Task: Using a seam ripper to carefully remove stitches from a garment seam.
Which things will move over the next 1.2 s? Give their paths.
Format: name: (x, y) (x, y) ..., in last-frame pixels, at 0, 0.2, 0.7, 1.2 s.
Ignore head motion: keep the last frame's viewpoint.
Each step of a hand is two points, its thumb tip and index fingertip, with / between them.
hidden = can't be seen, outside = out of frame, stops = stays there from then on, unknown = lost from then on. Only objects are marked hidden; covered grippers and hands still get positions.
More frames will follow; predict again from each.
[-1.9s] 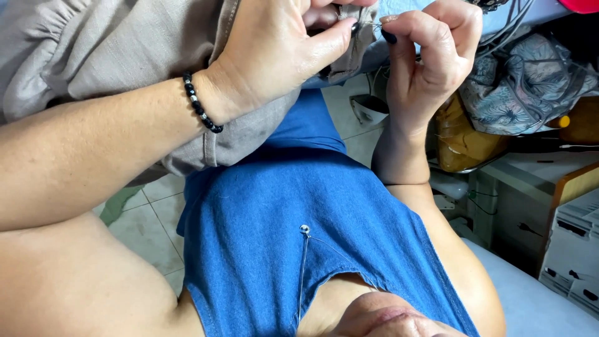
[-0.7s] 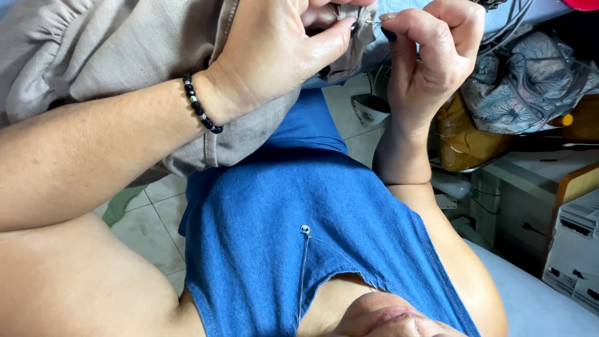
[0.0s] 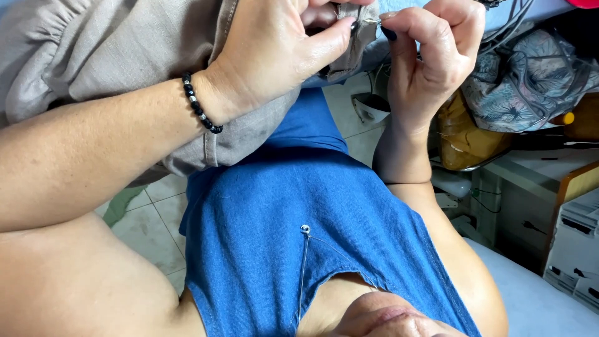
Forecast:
beige garment: (159, 56) (159, 56) (164, 55) (173, 56)
left hand: (354, 22)/(370, 2) (354, 19)/(370, 4) (349, 16)/(342, 22) (372, 31)/(354, 31)
right hand: (406, 10)/(391, 15) (406, 7)/(390, 12) (413, 19)/(405, 18) (409, 31)/(399, 3)

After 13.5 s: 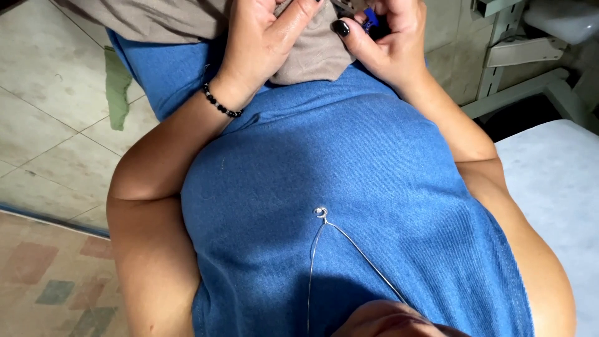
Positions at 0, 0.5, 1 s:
right hand: (344, 18)/(371, 17) (343, 21)/(356, 3) (345, 14)/(355, 1)

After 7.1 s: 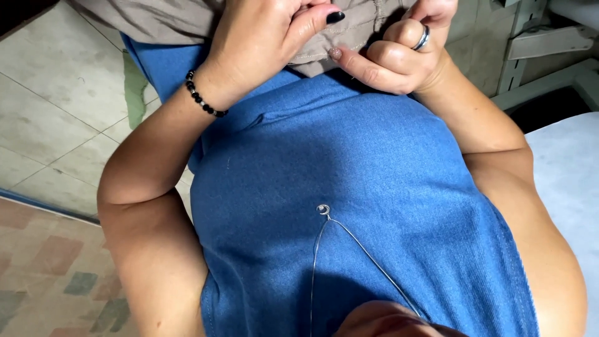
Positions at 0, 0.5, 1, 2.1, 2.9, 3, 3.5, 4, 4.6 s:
right hand: (363, 38)/(336, 53) (360, 31)/(340, 40) (365, 35)/(342, 45) (381, 36)/(348, 56) (374, 37)/(343, 55) (371, 37)/(343, 55) (335, 55)/(334, 33) outside outside

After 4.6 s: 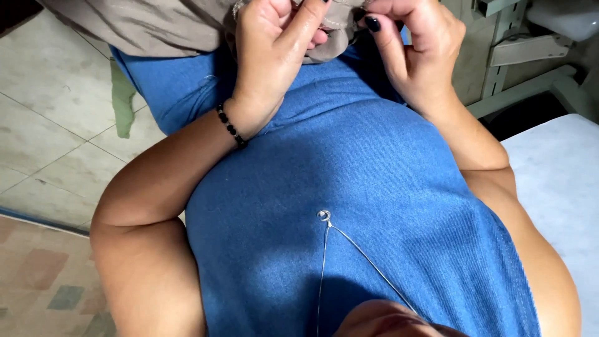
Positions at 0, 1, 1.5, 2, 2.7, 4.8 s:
left hand: outside/(319, 30) (324, 8)/(327, 18) (337, 11)/(319, 40) (327, 6)/(326, 34) (329, 6)/(317, 43) (346, 33)/(316, 54)
right hand: (379, 10)/(378, 13) (369, 14)/(364, 15) (359, 11)/(357, 15) (357, 10)/(357, 16) (356, 12)/(355, 17) (358, 8)/(362, 7)

